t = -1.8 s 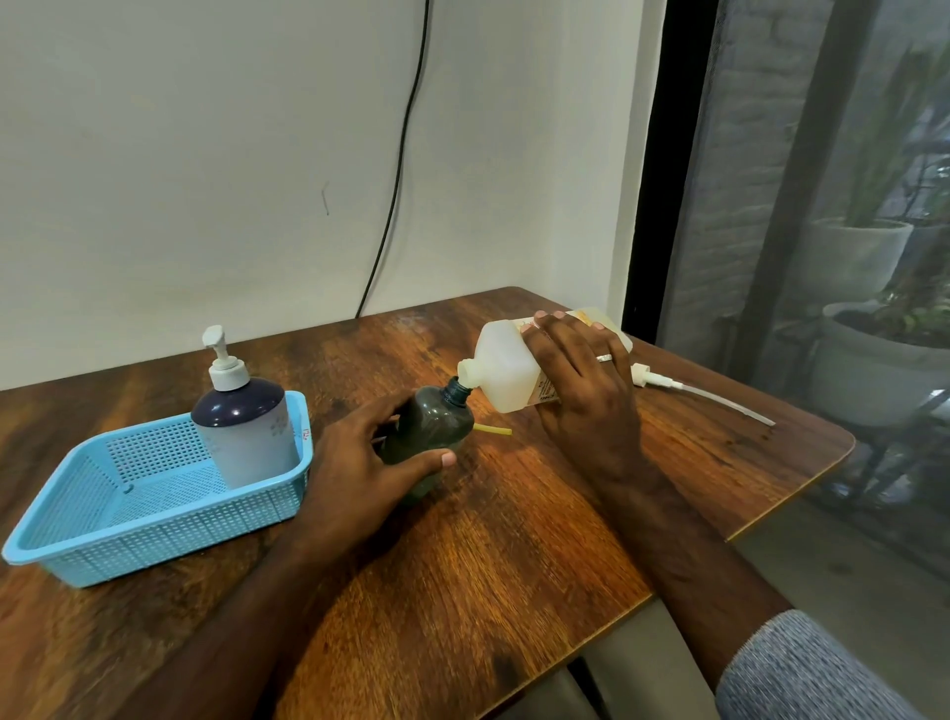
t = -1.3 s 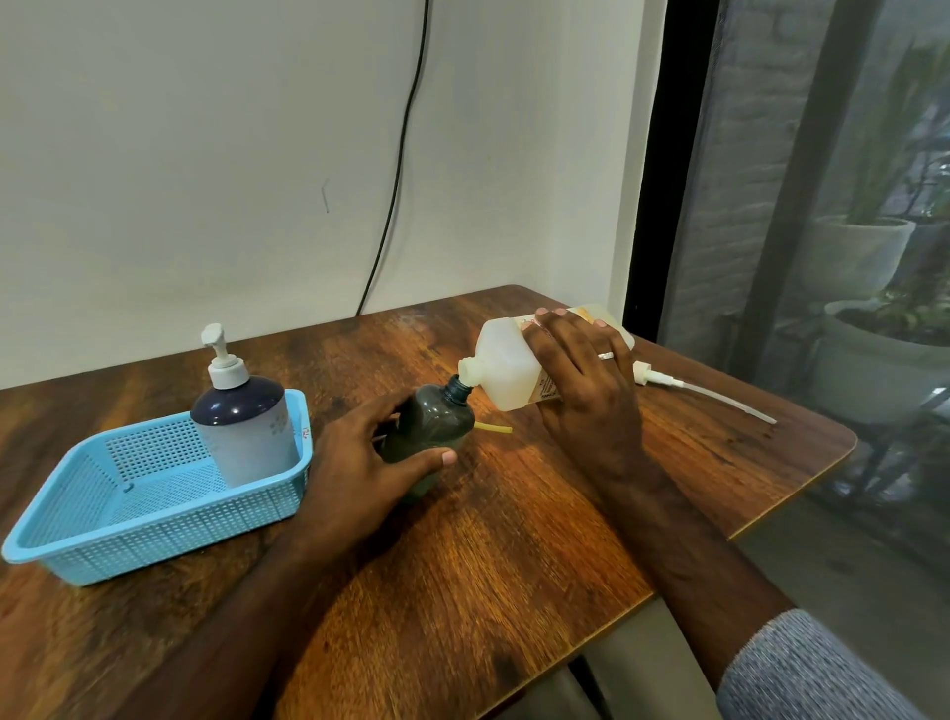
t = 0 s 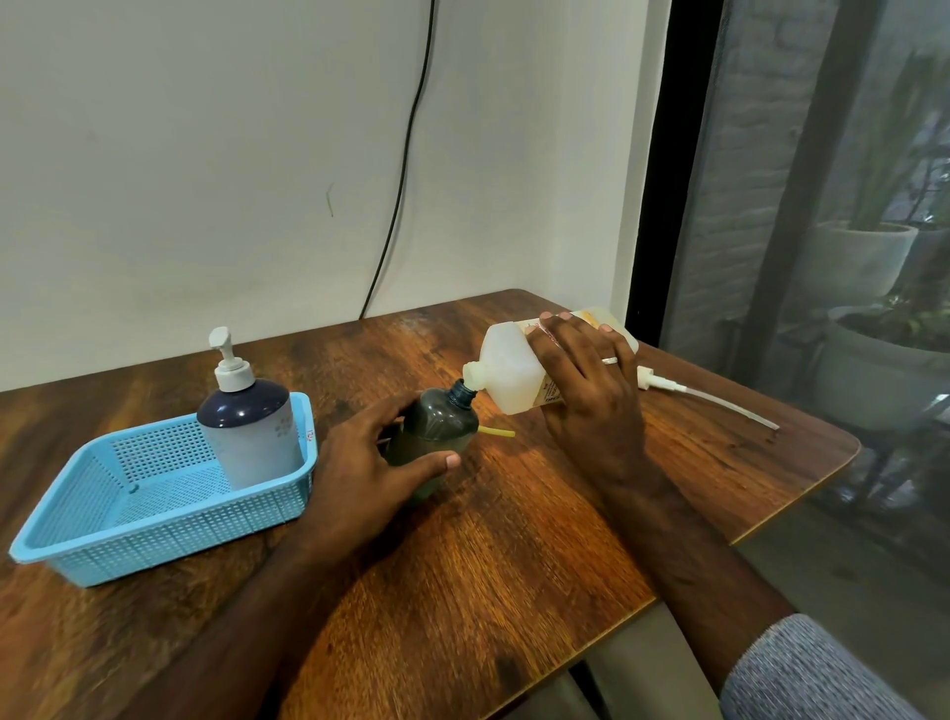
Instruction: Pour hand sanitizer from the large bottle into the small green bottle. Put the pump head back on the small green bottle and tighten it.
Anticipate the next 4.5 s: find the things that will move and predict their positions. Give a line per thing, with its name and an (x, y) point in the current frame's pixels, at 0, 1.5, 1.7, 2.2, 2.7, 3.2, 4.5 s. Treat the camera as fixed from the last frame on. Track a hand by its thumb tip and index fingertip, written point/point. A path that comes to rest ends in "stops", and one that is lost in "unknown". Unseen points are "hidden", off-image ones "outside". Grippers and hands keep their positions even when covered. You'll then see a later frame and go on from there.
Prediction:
large translucent sanitizer bottle: (542, 362) (542, 362) (541, 361) (542, 361) (543, 361) (542, 359) (563, 363)
small green bottle: (432, 434) (431, 434) (432, 434) (431, 434) (431, 434) (432, 432) (405, 430)
left hand: (452, 457)/(419, 386) (452, 459)/(418, 387) (452, 459)/(416, 386) (453, 457)/(417, 388) (453, 459)/(418, 387) (454, 456)/(420, 385) (428, 435)/(387, 387)

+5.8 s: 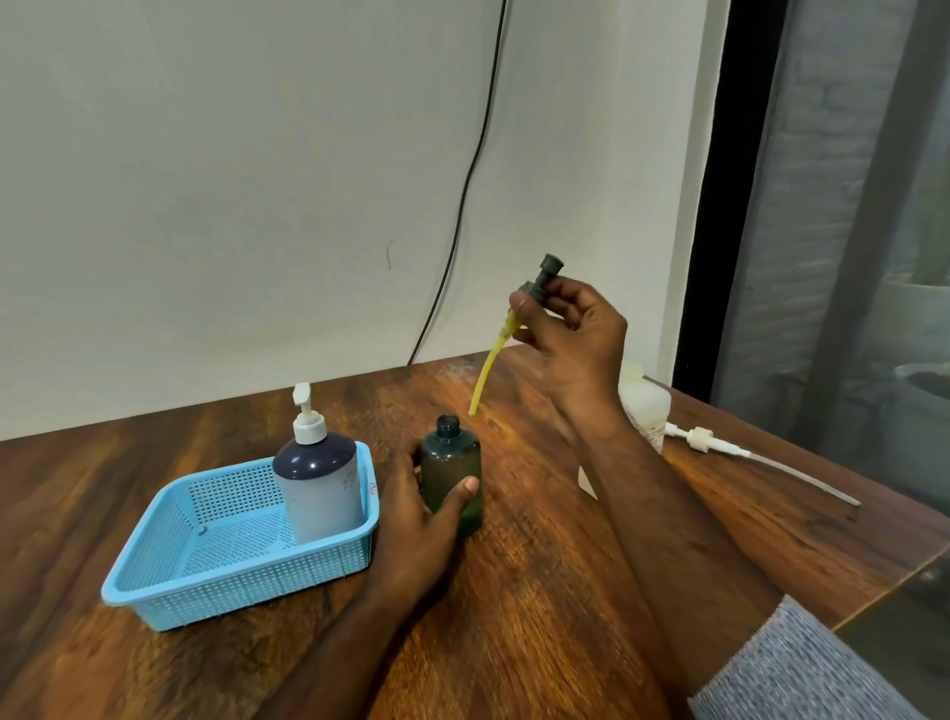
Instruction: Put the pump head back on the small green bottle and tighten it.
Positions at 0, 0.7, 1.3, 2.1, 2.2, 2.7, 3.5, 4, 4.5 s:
green pump head with yellow tube: (522, 304) (453, 379) (441, 406) (430, 417) (431, 417) (434, 415) (436, 420) (444, 418) (446, 416)
left hand: (471, 477)/(432, 433) (473, 477)/(436, 433) (474, 476)/(440, 434) (471, 481)/(433, 434) (472, 480)/(434, 434) (471, 478)/(435, 431) (472, 478)/(436, 433) (467, 478)/(450, 432) (471, 479)/(452, 427)
right hand: (516, 300)/(536, 284) (438, 392)/(454, 363) (442, 413)/(453, 386) (431, 425)/(448, 395) (455, 407)/(443, 389) (451, 404)/(434, 391) (454, 412)/(439, 396) (462, 417)/(443, 398) (463, 422)/(444, 402)

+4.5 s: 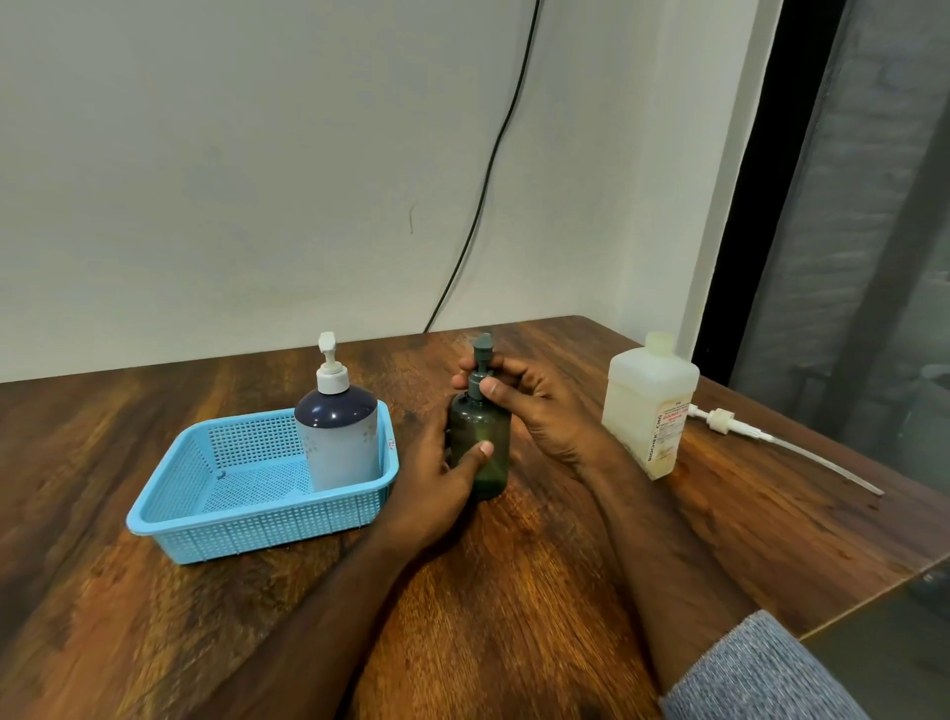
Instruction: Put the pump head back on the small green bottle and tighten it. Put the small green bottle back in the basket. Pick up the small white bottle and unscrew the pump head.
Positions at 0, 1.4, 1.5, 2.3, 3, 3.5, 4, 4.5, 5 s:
small green bottle: (478, 441) (489, 427) (489, 427) (451, 439) (195, 450) (197, 460) stops
green pump head with yellow tube: (481, 364) (493, 357) (492, 356) (465, 345) (203, 361) (196, 379) (188, 382) stops
small white bottle with purple top: (337, 438) (337, 438) (337, 438) (337, 438) (337, 438) (337, 438) (334, 434) (370, 383) (480, 445)
small white pump head: (330, 364) (330, 364) (330, 364) (330, 364) (330, 364) (330, 364) (332, 361) (392, 288) (511, 368)
left hand: (489, 442)/(472, 389) (465, 443)/(457, 397) (468, 444)/(462, 395) (341, 410)/(360, 413) (126, 436)/(142, 445) (139, 433)/(148, 439) (236, 420)/(232, 431) (353, 418)/(310, 363) (527, 458)/(475, 393)
right hand: (484, 384)/(466, 363) (482, 423)/(493, 356) (479, 428)/(495, 357) (423, 440)/(457, 357) (150, 463)/(201, 389) (170, 476)/(218, 402) (303, 439)/(376, 376) (351, 377)/(405, 323) (489, 394)/(513, 370)

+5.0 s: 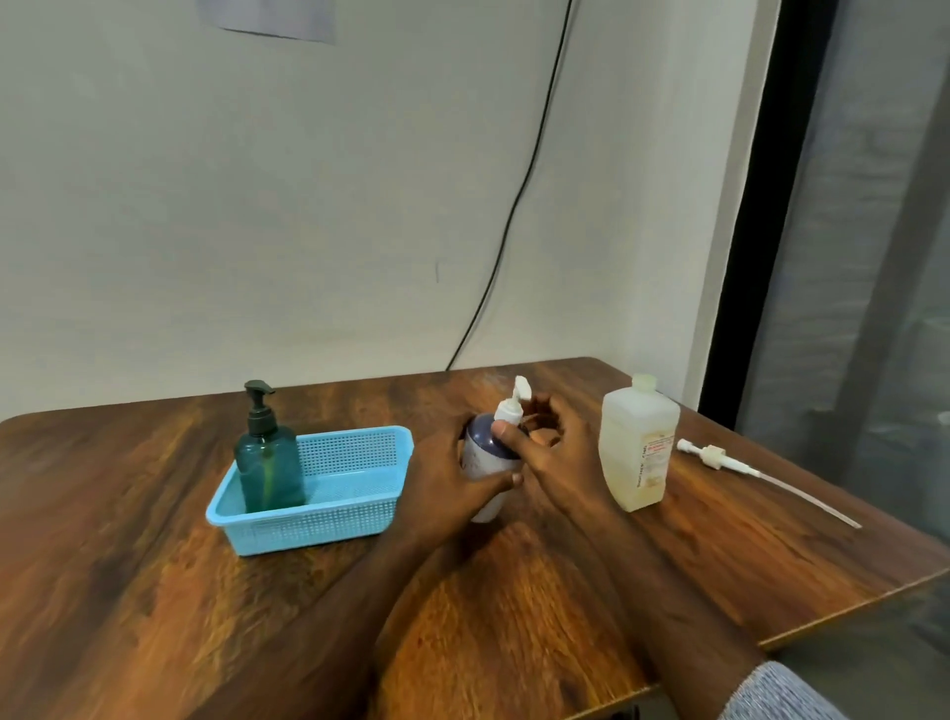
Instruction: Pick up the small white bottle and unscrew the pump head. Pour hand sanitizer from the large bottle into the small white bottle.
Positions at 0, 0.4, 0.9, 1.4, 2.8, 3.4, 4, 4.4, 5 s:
large translucent sanitizer bottle: (638, 445) (638, 445) (638, 445) (638, 445) (638, 445) (638, 445) (632, 445) (598, 436) (597, 433)
small white bottle with purple top: (487, 465) (494, 471) (501, 474) (497, 476) (493, 467) (500, 472) (506, 458) (506, 460) (505, 466)
small white pump head: (514, 401) (511, 400) (506, 405) (502, 399) (551, 384) (539, 486) stops
left hand: (526, 476)/(485, 421) (527, 473)/(491, 412) (521, 473)/(485, 415) (518, 474)/(489, 419) (517, 469)/(487, 422) (529, 481)/(491, 424) (532, 482)/(503, 420) (530, 485)/(503, 430) (529, 491)/(504, 437)
right hand: (495, 422)/(516, 402) (483, 412)/(502, 398) (514, 413)/(505, 396) (499, 415)/(521, 385) (537, 384)/(552, 376) (553, 433)/(562, 432) (604, 450)/(667, 412) (577, 461)/(622, 402) (570, 455)/(603, 402)

